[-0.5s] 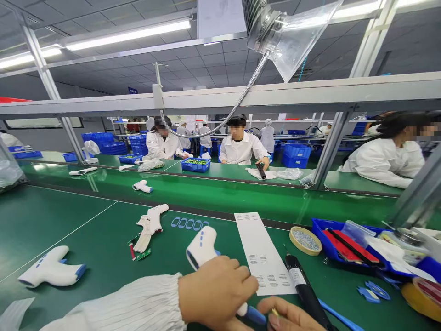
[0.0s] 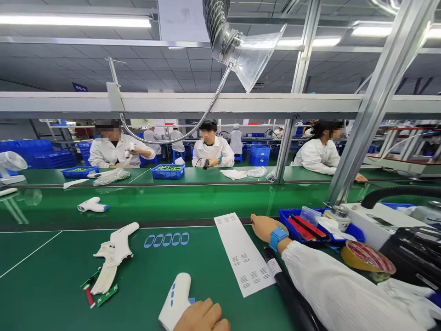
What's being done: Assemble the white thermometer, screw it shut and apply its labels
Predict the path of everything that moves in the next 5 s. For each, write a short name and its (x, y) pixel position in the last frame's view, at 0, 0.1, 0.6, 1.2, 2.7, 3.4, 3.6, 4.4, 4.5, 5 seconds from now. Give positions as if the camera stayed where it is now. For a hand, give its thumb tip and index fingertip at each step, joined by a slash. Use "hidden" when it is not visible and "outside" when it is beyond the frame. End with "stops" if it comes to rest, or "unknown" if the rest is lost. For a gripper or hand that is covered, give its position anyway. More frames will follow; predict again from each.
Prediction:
white thermometer with blue buttons: (185, 313) (186, 313) (190, 315) (197, 311) (190, 303) (193, 308) (192, 309) (179, 268) (194, 269) (223, 237)
blue plastic pry tool: (309, 294) (308, 294) (306, 292) (256, 324) hidden hidden hidden (231, 302) stops
right hand: (249, 224)/(252, 222) (252, 225)/(254, 221) (305, 287)/(305, 287) (250, 319)/(245, 324) (229, 322)/(224, 320) unknown

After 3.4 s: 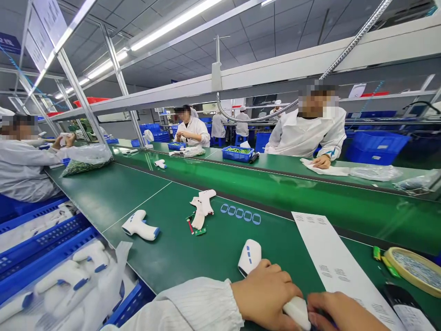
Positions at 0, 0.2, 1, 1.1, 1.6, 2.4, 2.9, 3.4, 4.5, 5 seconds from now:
white thermometer with blue buttons: (267, 279) (266, 280) (271, 240) (285, 250) (324, 235) (342, 218) (339, 233) (333, 251) hidden (299, 275)
left hand: outside/(298, 299) outside/(299, 297) (260, 208)/(264, 210) (255, 205)/(266, 211) (257, 230)/(265, 236) (265, 230)/(266, 239) stops

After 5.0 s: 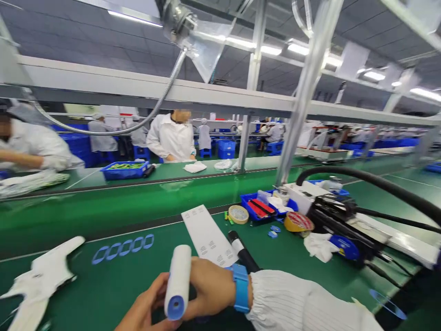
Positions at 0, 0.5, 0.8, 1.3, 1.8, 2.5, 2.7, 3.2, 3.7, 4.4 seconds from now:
white thermometer with blue buttons: (178, 283) (179, 289) (183, 282) (177, 258) (173, 215) (176, 226) (185, 218) (171, 255) (167, 262) (164, 270)
left hand: (181, 313)/(180, 278) (180, 316)/(175, 292) (178, 317)/(177, 290) (168, 289)/(159, 274) (130, 259)/(140, 257) (128, 262)/(140, 259) (129, 262)/(140, 259) (128, 263)/(141, 260) stops
right hand: (167, 323)/(174, 294) (155, 327)/(169, 303) (159, 321)/(163, 302) (178, 258)/(177, 233) (182, 219)/(181, 194) (189, 237)/(185, 211) (192, 234)/(187, 209) (185, 252)/(173, 229) (188, 246)/(179, 220) (185, 260)/(170, 238)

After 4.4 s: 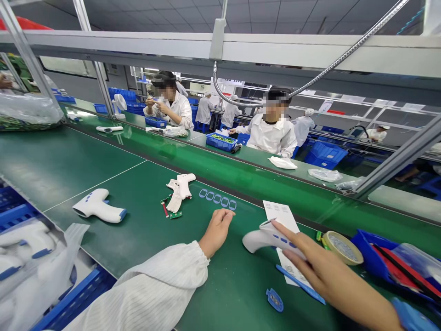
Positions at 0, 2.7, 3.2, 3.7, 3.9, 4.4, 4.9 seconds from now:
white thermometer with blue buttons: (270, 239) hidden hidden (242, 219) (271, 212) (265, 220) (272, 219)

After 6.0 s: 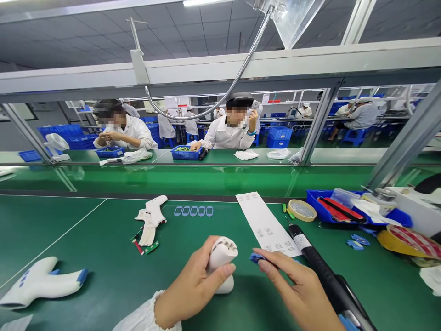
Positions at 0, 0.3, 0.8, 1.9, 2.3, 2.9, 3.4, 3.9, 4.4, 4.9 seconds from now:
white thermometer with blue buttons: (220, 265) (230, 275) (229, 272) (249, 266) (241, 275) (254, 294) (241, 264) (229, 254) (228, 262) (230, 272)
blue battery cover: (257, 258) (244, 248) (239, 246) (283, 252) (273, 245) (285, 256) (244, 216) (223, 218) (221, 212) (226, 217)
pair of green batteries: (287, 211) (287, 211) (287, 211) (287, 211) (287, 211) (287, 211) (287, 211) (276, 203) (273, 202) (237, 224)
left hand: (232, 260)/(230, 254) (243, 271)/(241, 260) (243, 265)/(240, 255) (246, 274)/(248, 262) (248, 272)/(245, 270) (257, 264)/(264, 287) (243, 215)/(248, 232) (236, 219)/(227, 223) (227, 212)/(231, 226) (231, 216)/(233, 229)
right hand: (264, 260)/(253, 253) (258, 254)/(243, 243) (259, 259)/(236, 244) (247, 257)/(242, 245) (257, 257)/(247, 238) (279, 261)/(262, 247) (287, 206)/(282, 205) (274, 205)/(276, 201) (266, 203)/(267, 201) (236, 222)/(235, 217)

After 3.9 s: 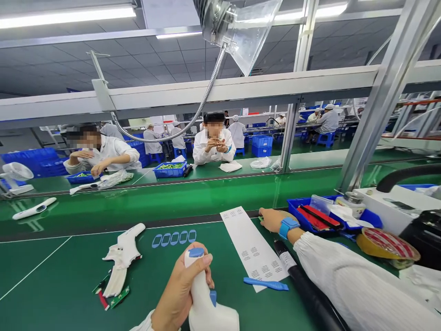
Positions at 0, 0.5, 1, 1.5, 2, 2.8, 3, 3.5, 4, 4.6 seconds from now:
white thermometer with blue buttons: (205, 297) (204, 308) (206, 323) (206, 328) (202, 322) outside (210, 317) outside outside outside
black electric screwdriver: (305, 290) (305, 290) (305, 290) (305, 290) (305, 290) (305, 290) (305, 290) (321, 312) (313, 302) (299, 283)
blue battery cover: (196, 252) (196, 243) (202, 247) (203, 251) (200, 258) (216, 316) (217, 309) outside stops
pair of green batteries: (261, 217) (257, 218) (212, 258) (207, 257) (204, 268) hidden hidden hidden hidden hidden
left hand: (211, 250)/(204, 254) (202, 242)/(209, 258) (206, 248)/(211, 261) (203, 253)/(214, 268) (197, 251)/(209, 268) (220, 289)/(240, 311) (244, 325)/(238, 299) outside outside outside
right hand: (258, 220)/(260, 216) (250, 220)/(251, 217) (209, 256)/(209, 249) (200, 249)/(211, 240) (207, 247)/(204, 249) (218, 315)/(201, 285) (285, 286)/(268, 263) (340, 313)/(306, 317) unknown

